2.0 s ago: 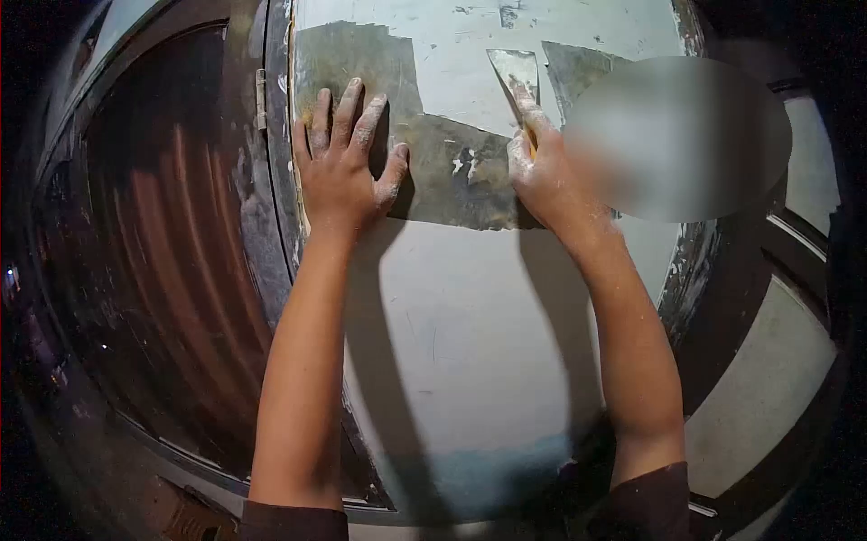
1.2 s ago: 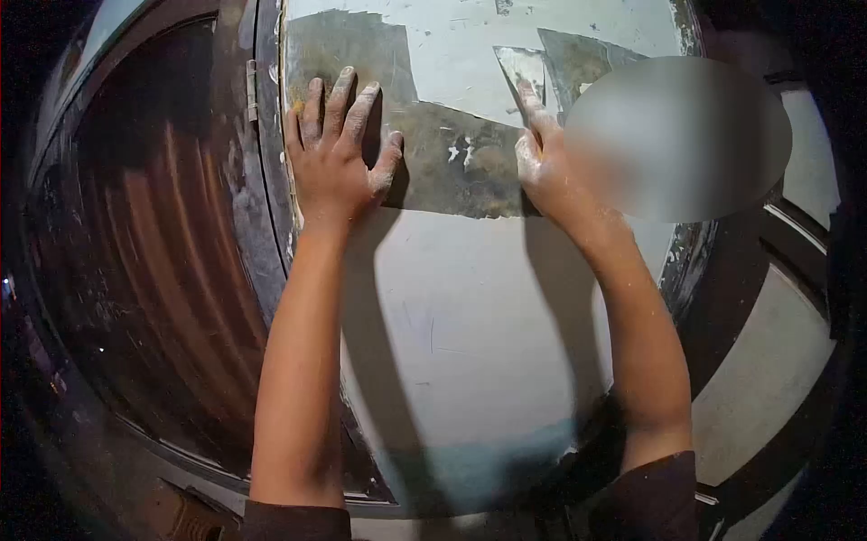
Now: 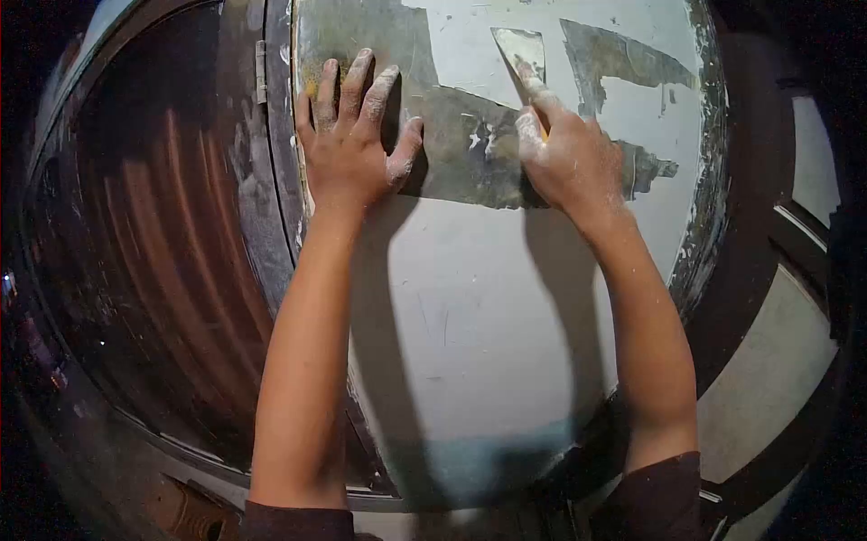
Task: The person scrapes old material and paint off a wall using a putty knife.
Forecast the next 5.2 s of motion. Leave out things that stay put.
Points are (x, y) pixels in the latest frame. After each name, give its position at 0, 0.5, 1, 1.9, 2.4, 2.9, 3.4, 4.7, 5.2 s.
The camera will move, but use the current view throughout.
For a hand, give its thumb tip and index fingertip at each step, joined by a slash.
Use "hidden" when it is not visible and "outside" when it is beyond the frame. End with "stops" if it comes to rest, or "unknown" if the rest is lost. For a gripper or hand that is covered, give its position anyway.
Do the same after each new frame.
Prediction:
putty knife with yellow handle: (527, 76) (495, 109) (475, 66) (481, 74) (482, 116) (488, 71) (529, 77) (559, 112) (568, 124)
right hand: (533, 121)/(528, 83) (499, 151)/(494, 99) (480, 110)/(476, 62) (489, 116)/(485, 73) (485, 161)/(479, 114) (489, 110)/(484, 77) (537, 119)/(529, 89) (566, 146)/(555, 105) (576, 163)/(562, 122)

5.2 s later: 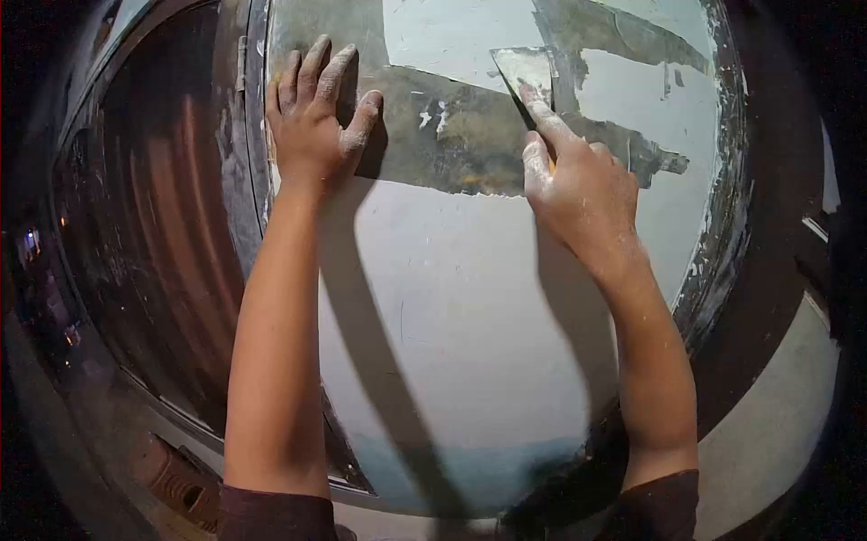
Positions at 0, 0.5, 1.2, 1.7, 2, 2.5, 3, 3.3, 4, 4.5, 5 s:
putty knife with yellow handle: (532, 97) (520, 58) (528, 105) (511, 76) (507, 89) (496, 69) (475, 32) (468, 73) (463, 76) (456, 99) (450, 93)
right hand: (540, 141)/(530, 98) (529, 96)/(517, 58) (527, 151)/(524, 106) (513, 121)/(514, 70) (503, 131)/(505, 83) (491, 112)/(498, 79) (477, 66)/(481, 32) (468, 111)/(470, 72) (461, 119)/(461, 73) (450, 146)/(456, 99) (443, 133)/(451, 91)

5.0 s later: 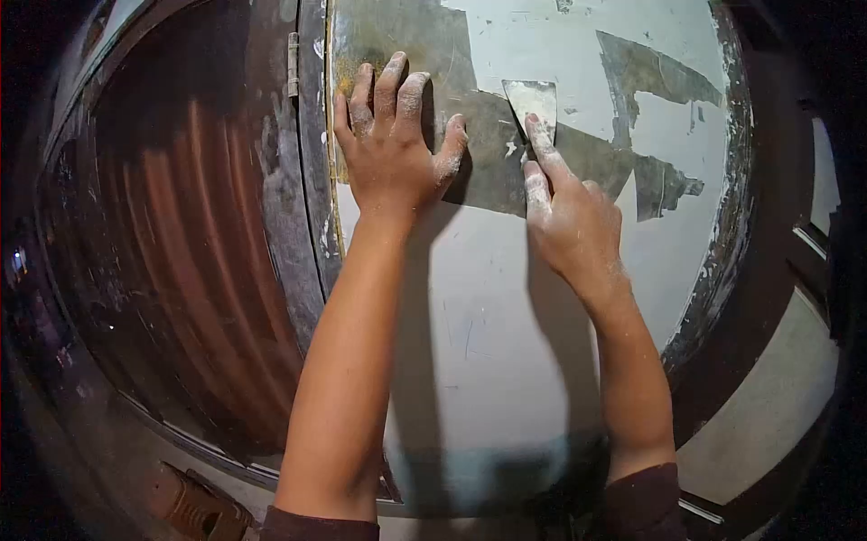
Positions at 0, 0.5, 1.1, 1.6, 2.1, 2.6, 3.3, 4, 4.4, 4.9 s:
putty knife with yellow handle: (536, 127) (528, 99) (526, 75) (520, 101) (532, 121) (580, 143) (595, 96) (598, 133) (598, 161) (597, 144)
left hand: (455, 119)/(426, 76) (455, 121)/(425, 78) (444, 93)/(431, 41) unknown
right hand: (532, 166)/(533, 123) (534, 140)/(528, 95) (534, 114)/(524, 78) (527, 146)/(520, 101) (531, 166)/(527, 121) (583, 187)/(579, 144) (602, 144)/(595, 94) (601, 194)/(599, 133) (597, 209)/(598, 157) (595, 184)/(596, 130)

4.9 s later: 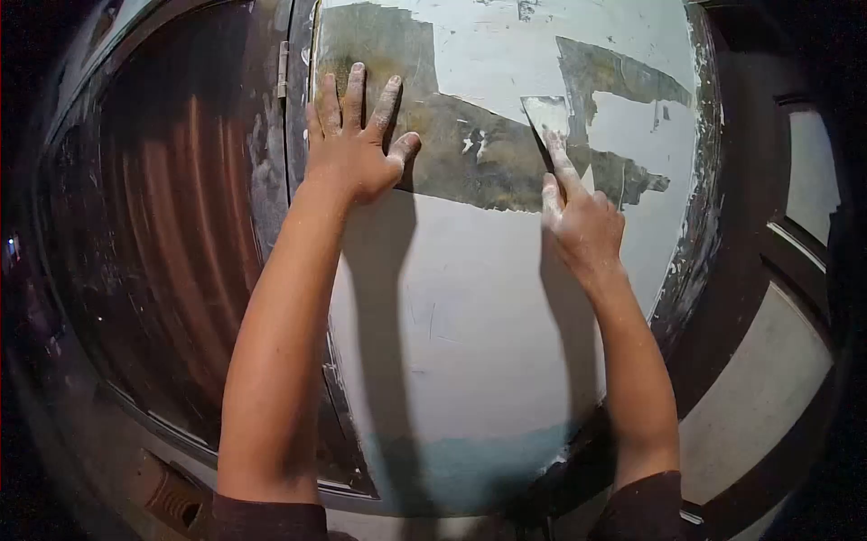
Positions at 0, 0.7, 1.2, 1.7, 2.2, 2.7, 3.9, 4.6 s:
putty knife with yellow handle: (551, 139) (540, 88) (544, 113) (551, 116) (555, 126) (546, 143) (542, 87) (536, 125)
right hand: (549, 177)/(551, 127) (545, 123)/(541, 86) (544, 154)/(548, 112) (556, 159)/(554, 113) (559, 171)/(557, 135) (548, 195)/(547, 146) (540, 128)/(541, 89) (533, 175)/(537, 123)

